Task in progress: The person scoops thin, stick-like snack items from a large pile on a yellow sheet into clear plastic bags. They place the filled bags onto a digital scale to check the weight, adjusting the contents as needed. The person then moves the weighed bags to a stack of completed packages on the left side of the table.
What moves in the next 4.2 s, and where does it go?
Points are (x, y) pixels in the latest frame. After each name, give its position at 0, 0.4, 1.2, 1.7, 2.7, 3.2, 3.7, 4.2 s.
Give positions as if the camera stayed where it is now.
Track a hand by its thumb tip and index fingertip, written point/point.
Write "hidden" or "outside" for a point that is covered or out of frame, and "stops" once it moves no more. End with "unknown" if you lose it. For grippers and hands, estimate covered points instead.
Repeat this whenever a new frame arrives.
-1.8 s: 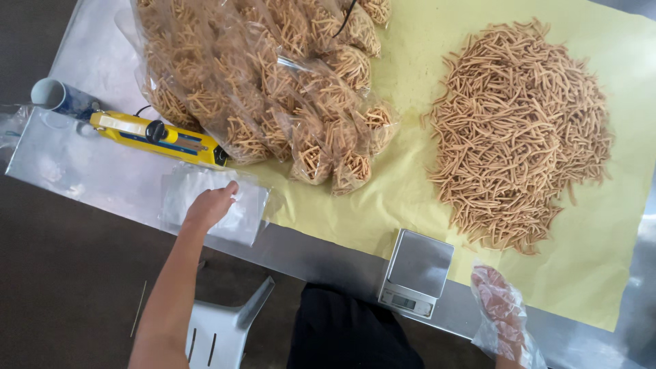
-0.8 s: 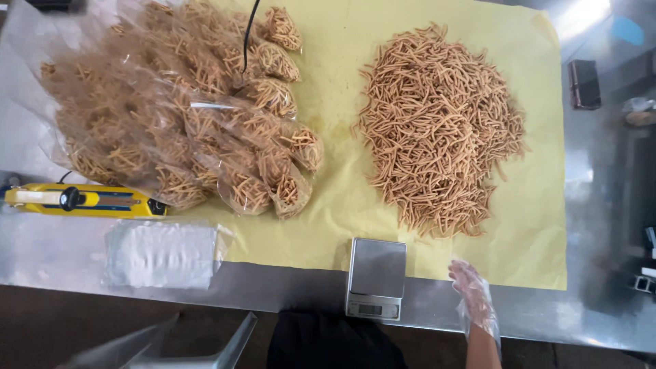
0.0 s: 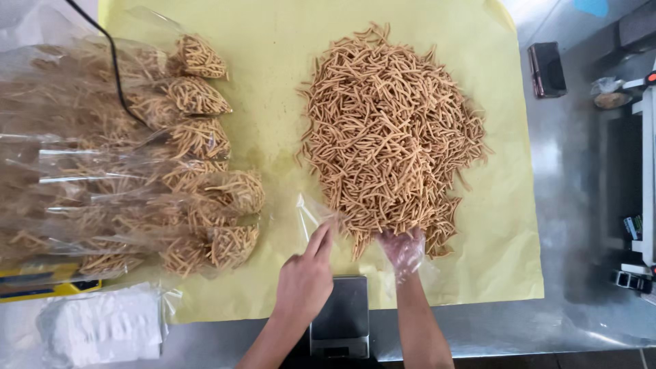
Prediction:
clear plastic snack bag: (313, 218) (326, 203) (324, 203) (341, 209) (332, 197) (340, 196) (329, 206) (322, 220)
left hand: (320, 268)/(326, 235) (347, 230)/(351, 200) (361, 227)/(367, 197) (360, 225)/(349, 180) (334, 213)/(341, 186) (330, 208)/(353, 174) (345, 224)/(347, 189) (310, 246)/(313, 198)
right hand: (416, 223)/(396, 212) (442, 195)/(426, 178) (446, 218)/(432, 201) (431, 216)/(421, 184) (418, 193)/(407, 177) (469, 194)/(447, 166) (371, 212)/(387, 188) (403, 244)/(391, 238)

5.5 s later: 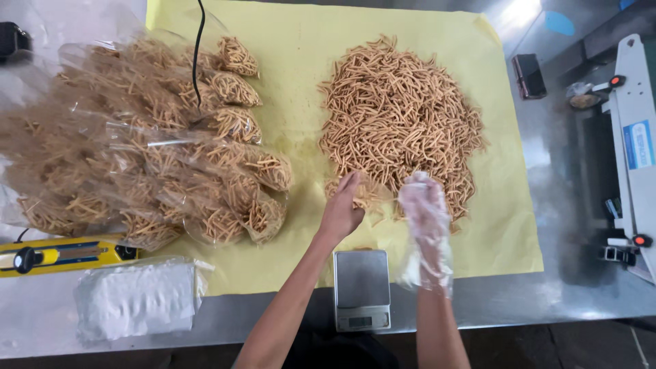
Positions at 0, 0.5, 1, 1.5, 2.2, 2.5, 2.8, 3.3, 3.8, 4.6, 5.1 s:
clear plastic snack bag: (359, 195) (351, 208) (359, 270) (373, 281) (369, 277) (375, 278) (378, 277) (376, 277) (376, 248) (252, 109) (267, 103)
left hand: (357, 209)/(356, 170) (346, 223)/(348, 184) (358, 292)/(359, 248) (375, 315)/(376, 269) (376, 314)/(386, 283) (362, 301)/(367, 277) (356, 290)/(360, 267) (359, 290)/(366, 268) (361, 235)/(380, 213) (242, 117)/(220, 95) (207, 283)/(182, 281)
right hand: (421, 192)/(420, 175) (439, 249)/(437, 245) (401, 243)/(402, 239) (386, 219)/(378, 214) (374, 210)/(374, 202) (383, 218)/(387, 216) (404, 212)/(408, 217) (420, 300)/(427, 292) (432, 275)/(446, 257) (421, 273)/(404, 255) (363, 263)/(366, 244)

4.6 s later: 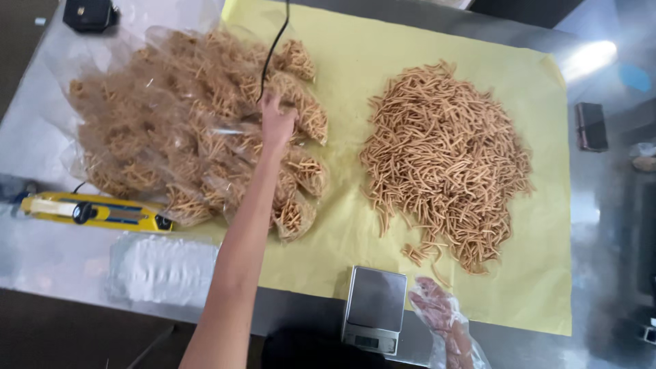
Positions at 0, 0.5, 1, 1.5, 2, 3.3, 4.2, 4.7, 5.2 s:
clear plastic snack bag: (304, 111) (318, 112) stops
clear plastic snack bag: hidden hidden (182, 249) (180, 253) (171, 249) (412, 188) (420, 207) (434, 210) (439, 209)
left hand: (295, 116)/(280, 92) (226, 264)/(204, 257) (217, 261)/(220, 260) (214, 243)/(207, 237) (177, 236)/(178, 230) (426, 233)/(429, 225) (447, 227)/(452, 212) (457, 234)/(456, 193) (431, 224)/(426, 183)
right hand: (437, 305)/(422, 283) (379, 281)/(385, 263) (353, 290)/(361, 273) (360, 296)/(367, 278) (382, 295)/(387, 276) (507, 203)/(488, 191) (549, 214)/(527, 194) (520, 218)/(519, 196) (521, 245)/(511, 234)

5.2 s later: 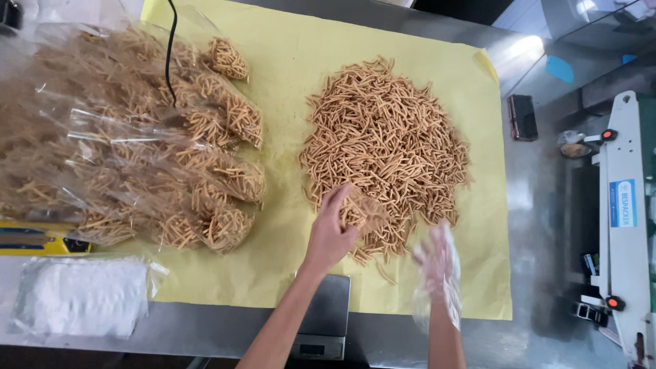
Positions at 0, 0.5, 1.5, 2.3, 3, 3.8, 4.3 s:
clear plastic snack bag: (358, 212) (354, 219) (362, 208) (341, 220) (331, 224) (275, 244) (269, 248)
left hand: (354, 227)/(347, 186) (345, 232)/(351, 204) (360, 226)/(370, 190) (349, 251)/(352, 212) (319, 240)/(331, 210) (274, 270)/(279, 241) (276, 273)/(282, 242)
right hand: (448, 237)/(441, 225) (385, 233)/(385, 227) (466, 189)/(444, 175) (415, 231)/(410, 218) (371, 247)/(364, 241) (289, 210)/(279, 209) (340, 190)/(330, 195)

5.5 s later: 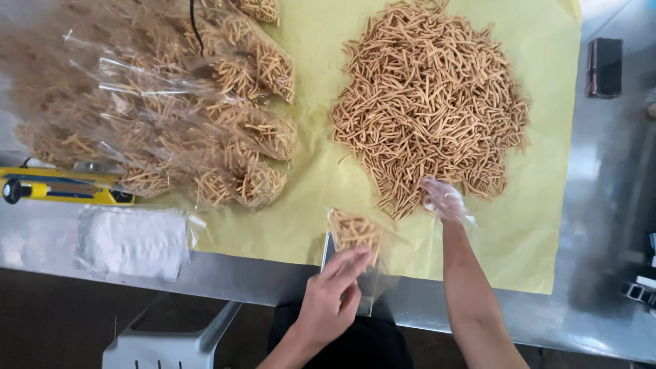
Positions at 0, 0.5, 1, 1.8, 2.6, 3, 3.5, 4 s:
clear plastic snack bag: (359, 238) (357, 267) (353, 269) (358, 282) (349, 279) (349, 279) (355, 277) (354, 266)
left hand: (352, 282)/(368, 250) (355, 309)/(372, 277) (358, 311)/(372, 277) (346, 300)/(356, 276) (323, 300)/(331, 277) (311, 301)/(315, 279) (341, 295)/(353, 278) (348, 300)/(363, 264)
right hand: (440, 189)/(430, 177) (427, 181)/(430, 174) (420, 181)/(424, 179) (450, 229)/(452, 232) (463, 210)/(462, 206) (411, 193)/(416, 196) (449, 219)/(454, 217) (358, 307)/(352, 289)

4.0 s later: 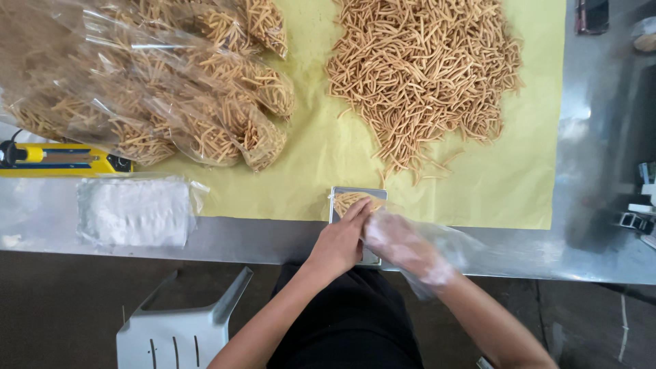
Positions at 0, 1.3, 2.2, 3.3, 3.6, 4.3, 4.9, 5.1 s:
clear plastic snack bag: (358, 208) (362, 215) (351, 211) (359, 199) (364, 206) outside outside outside
left hand: (355, 241)/(366, 205) (364, 231)/(362, 221) (366, 244)/(373, 222) (391, 245)/(401, 229) (376, 246)/(377, 239) outside outside (196, 100)/(198, 100)
right hand: (365, 247)/(357, 232) (465, 192)/(467, 192) (349, 225)/(347, 222) (458, 211)/(470, 201) (452, 206)/(465, 196) (444, 179)/(449, 168) (433, 174)/(439, 158) (423, 175)/(429, 159)

